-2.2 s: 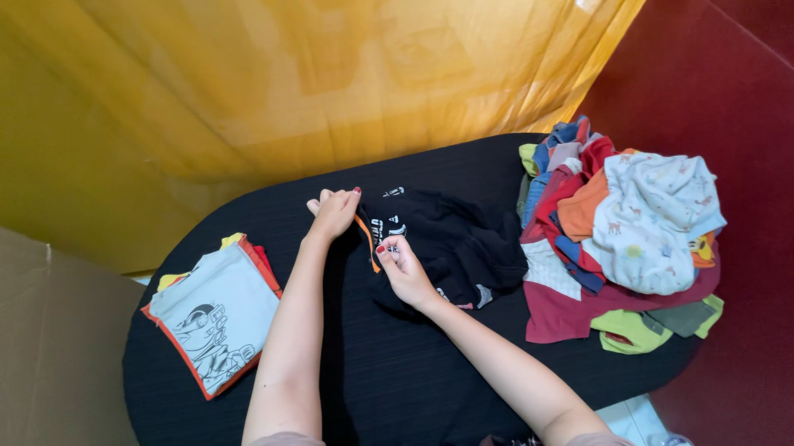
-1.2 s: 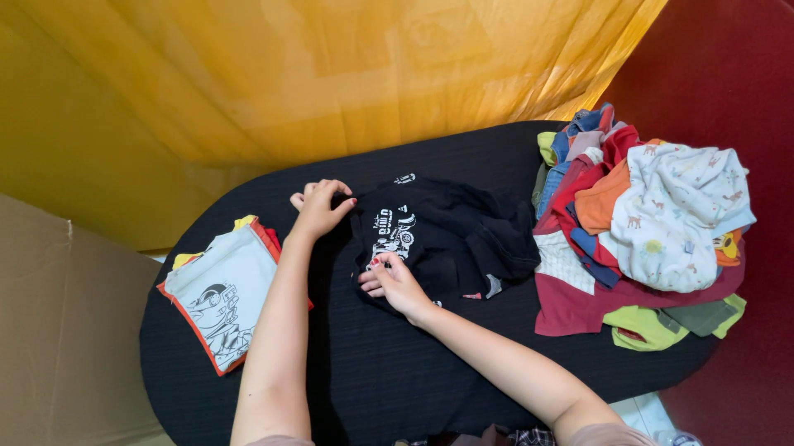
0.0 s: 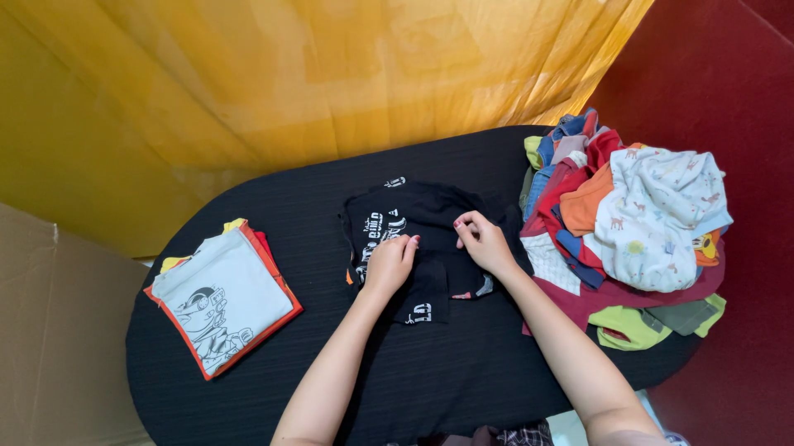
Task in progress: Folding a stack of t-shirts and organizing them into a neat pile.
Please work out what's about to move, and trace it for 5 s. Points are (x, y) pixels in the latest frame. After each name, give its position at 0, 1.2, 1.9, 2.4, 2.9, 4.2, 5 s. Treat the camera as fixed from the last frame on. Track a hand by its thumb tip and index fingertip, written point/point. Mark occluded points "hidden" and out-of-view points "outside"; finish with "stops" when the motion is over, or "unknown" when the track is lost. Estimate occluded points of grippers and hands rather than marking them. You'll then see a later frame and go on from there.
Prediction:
black t-shirt with white excavator print: (434, 243) (428, 248) (441, 264) (443, 269) (443, 272) (410, 253) (420, 254)
left hand: (416, 238)/(412, 250) (410, 272)/(411, 292) (411, 260)/(415, 281) (393, 185)/(398, 188) (393, 175)/(390, 178) (309, 176)/(306, 174) (383, 210)/(369, 193)
right hand: (457, 223)/(455, 224) (463, 261)/(462, 262) (479, 264)/(473, 275) (468, 187)/(467, 184) (465, 180)/(462, 180) (422, 162)/(424, 158) (440, 183)/(450, 168)

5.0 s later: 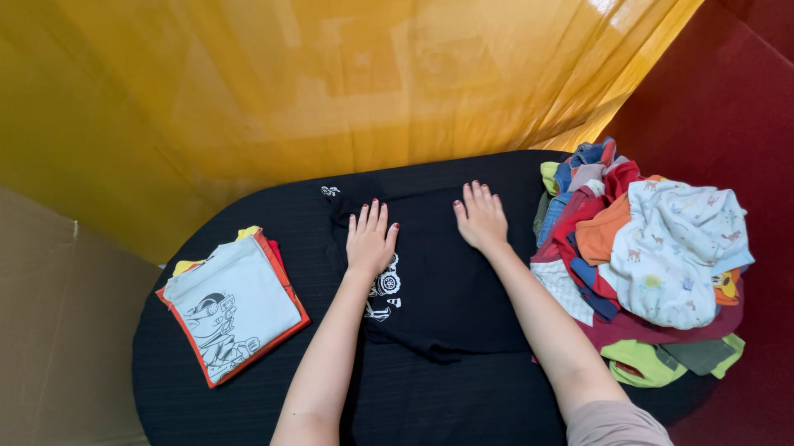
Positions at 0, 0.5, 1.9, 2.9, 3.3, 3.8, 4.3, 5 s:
left hand: (398, 224)/(385, 206) (404, 228)/(386, 203) (374, 247)/(342, 216) (353, 299)/(327, 279) (354, 309)/(323, 286) (345, 304)/(313, 279) (372, 320)/(324, 282) (353, 335)/(316, 301)
right hand: (456, 200)/(466, 185) (456, 208)/(468, 192) (468, 250)/(478, 229) (448, 286)/(451, 263) stops

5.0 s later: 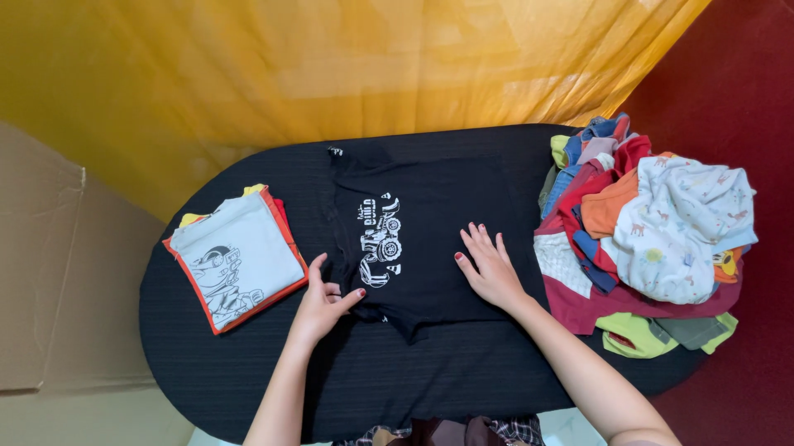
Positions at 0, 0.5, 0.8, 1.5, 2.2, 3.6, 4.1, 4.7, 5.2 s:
left hand: (360, 294)/(326, 260) (346, 277)/(325, 249) (349, 278)/(328, 256) (378, 250)/(372, 230) (369, 242)/(351, 220) (395, 187)/(370, 173) (378, 191)/(349, 177) (385, 193)/(363, 177) (382, 191)/(359, 178)
right hand: (456, 255)/(461, 232) (457, 255)/(461, 231) (457, 255)/(462, 232) (435, 250)/(437, 225) (464, 203)/(475, 184) (469, 176)/(485, 164) (476, 177)/(493, 165) (425, 197)/(433, 177) (479, 179)/(495, 166)

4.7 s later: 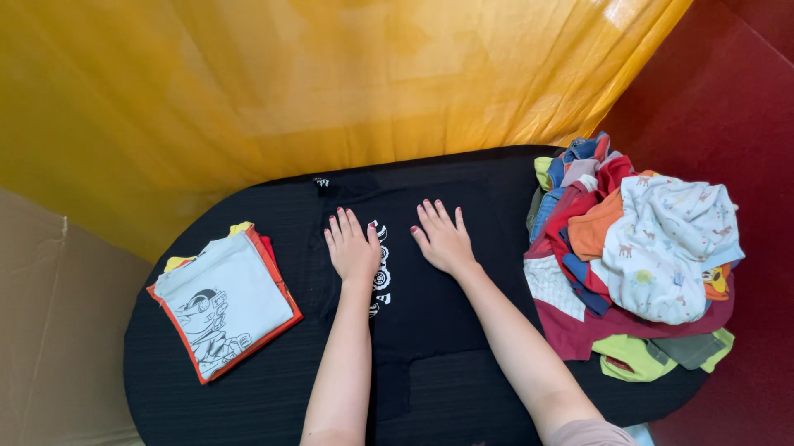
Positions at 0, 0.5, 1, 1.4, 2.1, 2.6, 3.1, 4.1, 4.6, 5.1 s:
right hand: (412, 228)/(419, 207) (465, 207)/(480, 192) (438, 212)/(449, 195) (403, 213)/(409, 194) (457, 197)/(476, 184) (425, 229)/(440, 210) (437, 253)/(452, 226) (428, 299)/(439, 265) (474, 294)/(490, 263) (426, 309)/(438, 273)

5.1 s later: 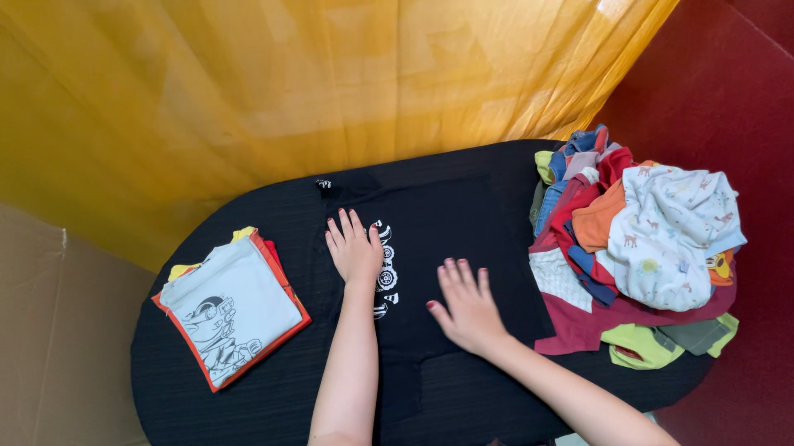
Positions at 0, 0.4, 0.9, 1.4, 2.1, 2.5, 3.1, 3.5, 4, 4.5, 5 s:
left hand: (373, 227)/(352, 212) (373, 228)/(351, 213) (374, 230)/(351, 214) (372, 229)/(351, 214) (391, 228)/(375, 207) (425, 217)/(408, 199) (360, 217)/(337, 205) (361, 216)/(337, 205) (433, 249)/(407, 226) (384, 267)/(360, 243) (423, 284)/(397, 255)
right hand: (430, 304)/(441, 268) (420, 266)/(433, 234) (456, 204)/(479, 186) (410, 206)/(420, 186) (454, 187)/(471, 173) (455, 187)/(470, 173) (454, 186)/(469, 173) stops

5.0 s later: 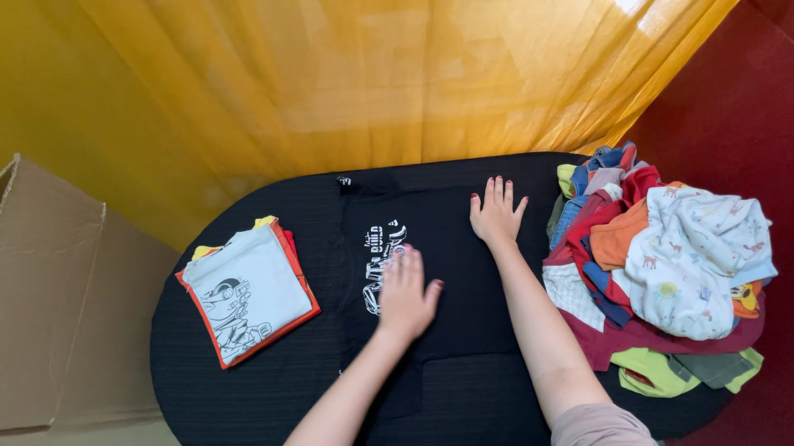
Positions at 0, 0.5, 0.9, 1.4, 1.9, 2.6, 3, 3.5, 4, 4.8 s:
left hand: (440, 283)/(416, 252) (437, 301)/(420, 266) (395, 298)/(375, 268) (436, 292)/(410, 261) (453, 312)/(444, 277) (408, 301)/(396, 270) (406, 310)/(404, 281) (388, 360)/(398, 327) (404, 378)/(408, 336) (385, 354)/(387, 332)
right hand: (474, 194)/(491, 181) (473, 194)/(490, 181) (473, 194)/(490, 181) (474, 195)/(491, 182) (476, 194)/(493, 182) (474, 205)/(484, 186) (468, 280)/(467, 252) (486, 330)/(477, 297) (479, 351)/(467, 313) (486, 342)/(470, 319)

